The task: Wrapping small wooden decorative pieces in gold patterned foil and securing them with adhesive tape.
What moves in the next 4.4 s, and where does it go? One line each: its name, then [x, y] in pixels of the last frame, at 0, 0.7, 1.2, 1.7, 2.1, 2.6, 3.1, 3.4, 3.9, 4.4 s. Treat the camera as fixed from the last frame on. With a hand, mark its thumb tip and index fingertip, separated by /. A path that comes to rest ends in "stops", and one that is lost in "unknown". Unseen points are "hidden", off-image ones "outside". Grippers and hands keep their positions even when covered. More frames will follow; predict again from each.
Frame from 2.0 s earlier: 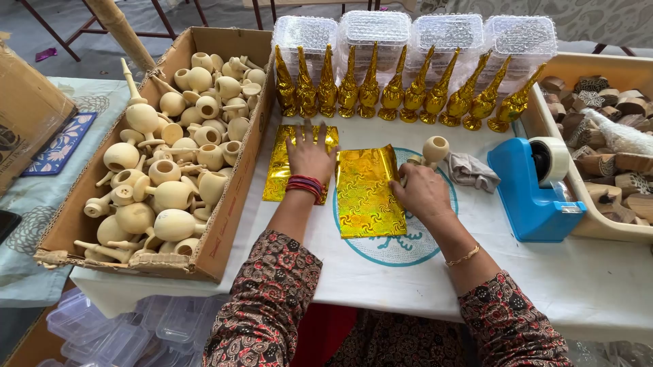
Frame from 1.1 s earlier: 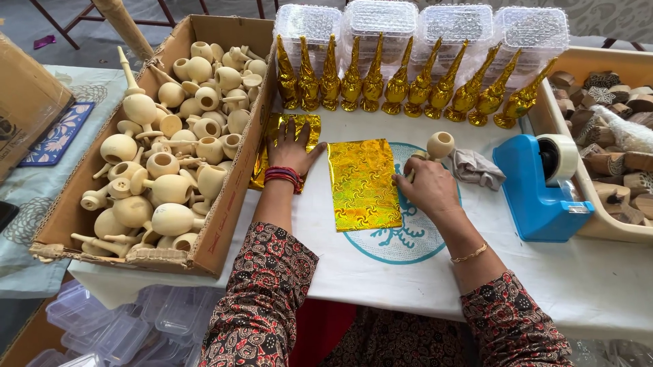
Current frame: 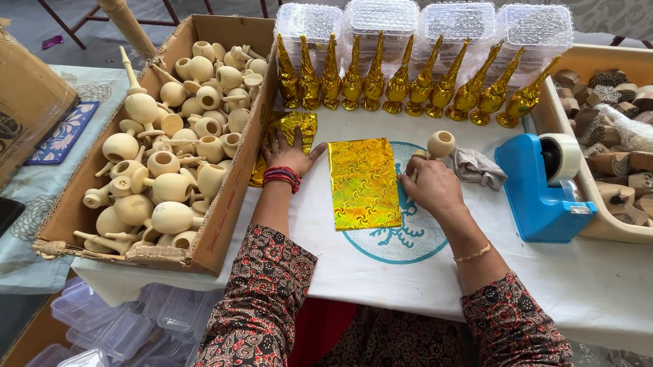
gold patterned foil sheet: [364, 185] [364, 185] [364, 185] [365, 179] [370, 163] [369, 160] [371, 169] [375, 183] [377, 172] [374, 156]
round wooden goblet piece: [441, 145] [441, 145] [452, 134] [415, 159] [444, 147] [442, 148] [454, 138] [453, 136] [397, 173] [373, 172]
slender wooden stem piece: [418, 157] [417, 165] [447, 141] stops
left hand: [327, 145]/[298, 126] [344, 143]/[323, 114] [388, 188]/[377, 143] [388, 201]/[375, 142] [387, 210]/[382, 176] [357, 126]/[370, 144] [378, 147]/[388, 171] [378, 200]/[377, 159] [364, 175]/[368, 144] [376, 181]/[382, 164]
right hand: [401, 178]/[410, 175] [402, 166]/[414, 160] [437, 141]/[459, 122] [410, 169]/[420, 148] [430, 155]/[453, 133] [429, 156]/[449, 136] [440, 142]/[466, 123] [438, 143]/[460, 122] [395, 189]/[385, 154] [384, 194]/[388, 173]

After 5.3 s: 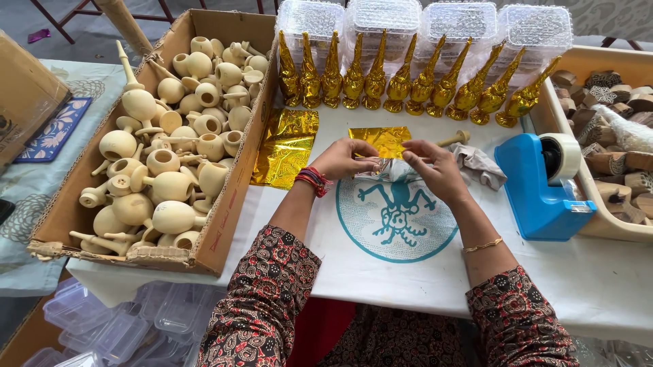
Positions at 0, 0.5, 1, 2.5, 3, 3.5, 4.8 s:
right hand: [406, 155]/[403, 146] [391, 170]/[394, 160] [400, 161]/[401, 160] [587, 200]/[596, 200] [592, 191]/[594, 194] [591, 213]/[597, 212] [592, 238]/[596, 238]

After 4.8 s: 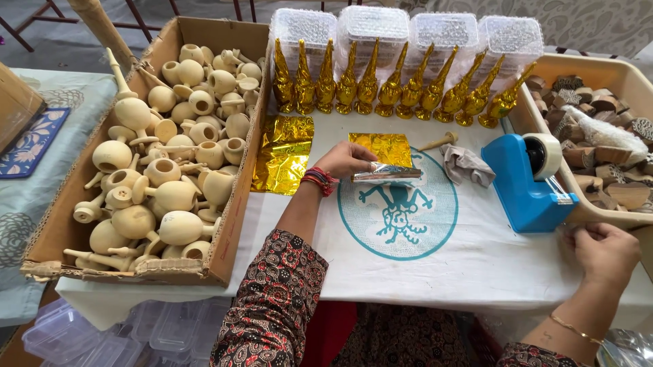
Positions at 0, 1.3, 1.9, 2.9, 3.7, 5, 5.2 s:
gold patterned foil sheet: [383, 158] [378, 176] [417, 118] [399, 153] [391, 158] stops
round wooden goblet piece: hidden [398, 155] [493, 103] [387, 173] hidden hidden hidden
left hand: [374, 168]/[375, 160] [371, 150]/[364, 130] [405, 144]/[411, 144] [381, 186]/[383, 179] [379, 172]/[382, 162] [384, 171]/[385, 162] [385, 171]/[386, 162]
right hand: [574, 226]/[577, 225] [399, 179]/[423, 114] [477, 121]/[559, 97] [391, 185]/[399, 126] [395, 174]/[406, 124] [391, 170]/[391, 165] [389, 171]/[390, 164]

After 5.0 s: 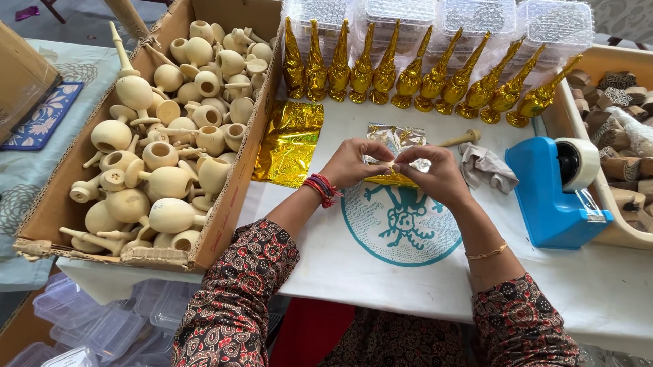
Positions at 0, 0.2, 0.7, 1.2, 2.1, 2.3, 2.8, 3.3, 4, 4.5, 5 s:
gold patterned foil sheet: [395, 156] [395, 156] [395, 160] [399, 165] [392, 155] [390, 156] [391, 154] [389, 154] [391, 153] [392, 155] [411, 158]
left hand: [389, 169]/[392, 159] [389, 169]/[392, 159] [386, 181]/[396, 130] [387, 186]/[393, 119] [379, 124]/[375, 120] [388, 131]/[380, 119] [388, 131]/[387, 126] [381, 142]/[385, 139] [384, 149]/[396, 132] [388, 157]/[390, 148] [388, 157]/[389, 151]
right hand: [396, 169]/[396, 163] [395, 169]/[396, 162] [393, 167]/[398, 144] [415, 154]/[406, 142] [395, 171]/[395, 155] [396, 167]/[399, 151] [390, 174]/[396, 151] [388, 170]/[395, 151] [387, 169]/[395, 150] [387, 168]/[395, 153] [441, 141]/[448, 114]

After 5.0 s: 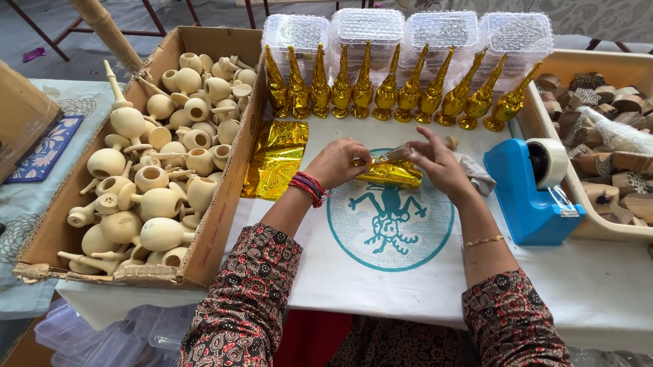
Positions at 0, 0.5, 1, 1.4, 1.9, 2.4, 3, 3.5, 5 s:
right hand: [415, 152]/[420, 126] [406, 174]/[409, 141] [371, 172]/[372, 134] [374, 169]/[372, 139] [528, 154]/[532, 156] [569, 200]/[577, 201] [575, 209]/[581, 208] [573, 218]/[582, 219] [394, 161]/[392, 151]

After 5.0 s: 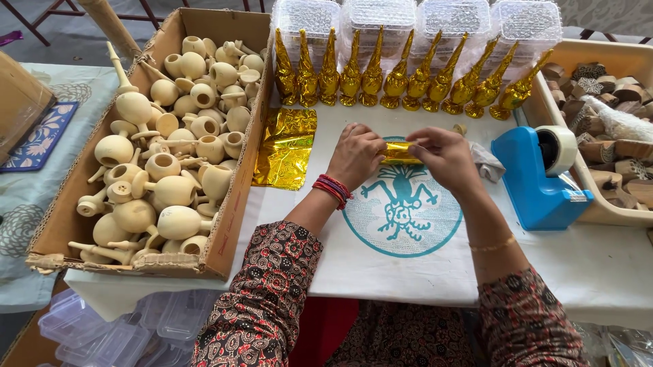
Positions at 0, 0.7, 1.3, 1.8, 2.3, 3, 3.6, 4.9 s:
gold patterned foil sheet: [397, 152] [383, 151] [386, 152] [391, 151] [387, 151] [393, 146] [391, 157] [384, 152]
left hand: [383, 156]/[383, 149] [382, 156]/[388, 113] [383, 157]/[388, 115] [381, 158]/[386, 116] [380, 158]/[386, 115] [367, 132]/[361, 97] [392, 166]/[398, 150] [393, 169]/[394, 155]
right hand: [410, 149]/[407, 138] [388, 145]/[408, 131] [390, 149]/[409, 138] [391, 156]/[415, 144] [390, 143]/[411, 153] [384, 162]/[387, 136] [401, 152]/[396, 132] [385, 151]/[392, 130]

